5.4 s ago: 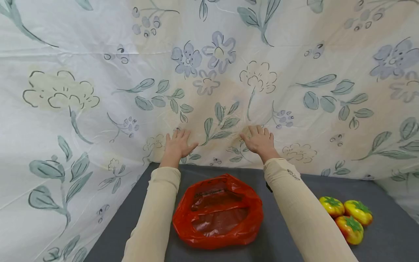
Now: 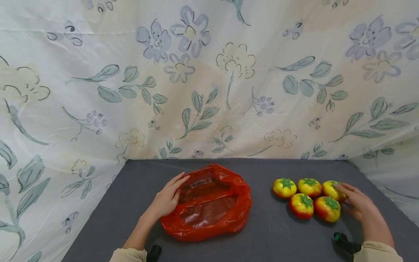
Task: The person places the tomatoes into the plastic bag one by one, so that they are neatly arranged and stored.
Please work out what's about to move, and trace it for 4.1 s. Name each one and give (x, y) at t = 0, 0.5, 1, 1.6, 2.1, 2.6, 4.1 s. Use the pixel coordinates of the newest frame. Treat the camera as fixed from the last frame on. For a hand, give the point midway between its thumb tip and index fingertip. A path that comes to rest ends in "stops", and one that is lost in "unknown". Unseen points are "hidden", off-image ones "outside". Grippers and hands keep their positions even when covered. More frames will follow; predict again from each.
yellow-red tomato: (333, 191) (335, 191) (341, 185) (335, 169) (315, 162) (300, 160) (250, 159)
right hand: (344, 184) (338, 185) (346, 178) (343, 161) (324, 154) (308, 152) (267, 149)

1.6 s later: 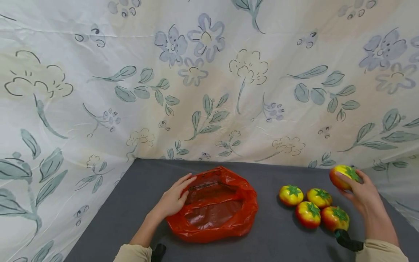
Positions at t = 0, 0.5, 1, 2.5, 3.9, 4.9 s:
yellow-red tomato: (345, 178) (327, 170) (312, 167) (271, 163) (244, 171) (227, 179)
right hand: (352, 171) (333, 163) (317, 160) (275, 155) (246, 166) (229, 177)

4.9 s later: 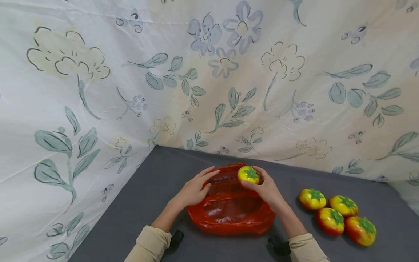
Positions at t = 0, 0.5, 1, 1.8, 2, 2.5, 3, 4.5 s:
yellow-red tomato: (249, 176) (239, 178) (230, 182) (222, 185) stops
right hand: (250, 174) (240, 176) (230, 181) (223, 183) (222, 185) (223, 184) (233, 179) (289, 156)

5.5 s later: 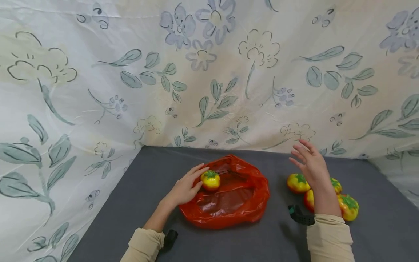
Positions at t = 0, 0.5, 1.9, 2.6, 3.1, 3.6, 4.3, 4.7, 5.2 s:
larger yellow-red tomato: (348, 207) (348, 207) (348, 207) (348, 207) (348, 207) (348, 207) (348, 207) (348, 194) (356, 187)
right hand: (300, 141) (309, 142) (350, 151) (363, 159) (356, 166) (350, 171) (338, 181) (339, 183) (350, 176)

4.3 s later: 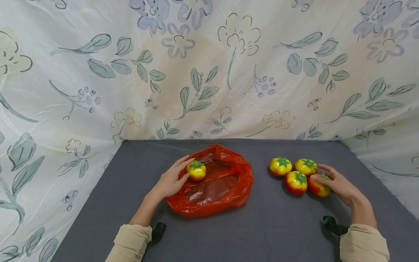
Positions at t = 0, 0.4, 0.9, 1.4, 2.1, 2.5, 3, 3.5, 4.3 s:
larger yellow-red tomato: (319, 185) (320, 186) (329, 178) (328, 163) (301, 144) (283, 143) (263, 146) (242, 156) (216, 179)
right hand: (319, 171) (320, 173) (330, 166) (335, 151) (304, 132) (282, 131) (262, 136) (238, 147) (211, 170)

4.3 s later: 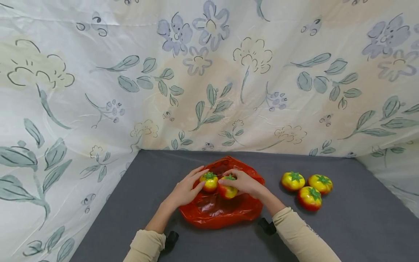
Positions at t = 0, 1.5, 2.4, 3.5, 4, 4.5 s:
larger yellow-red tomato: (228, 187) (208, 205) stops
right hand: (223, 179) (205, 194) (214, 188) (274, 149) (304, 147) (322, 150)

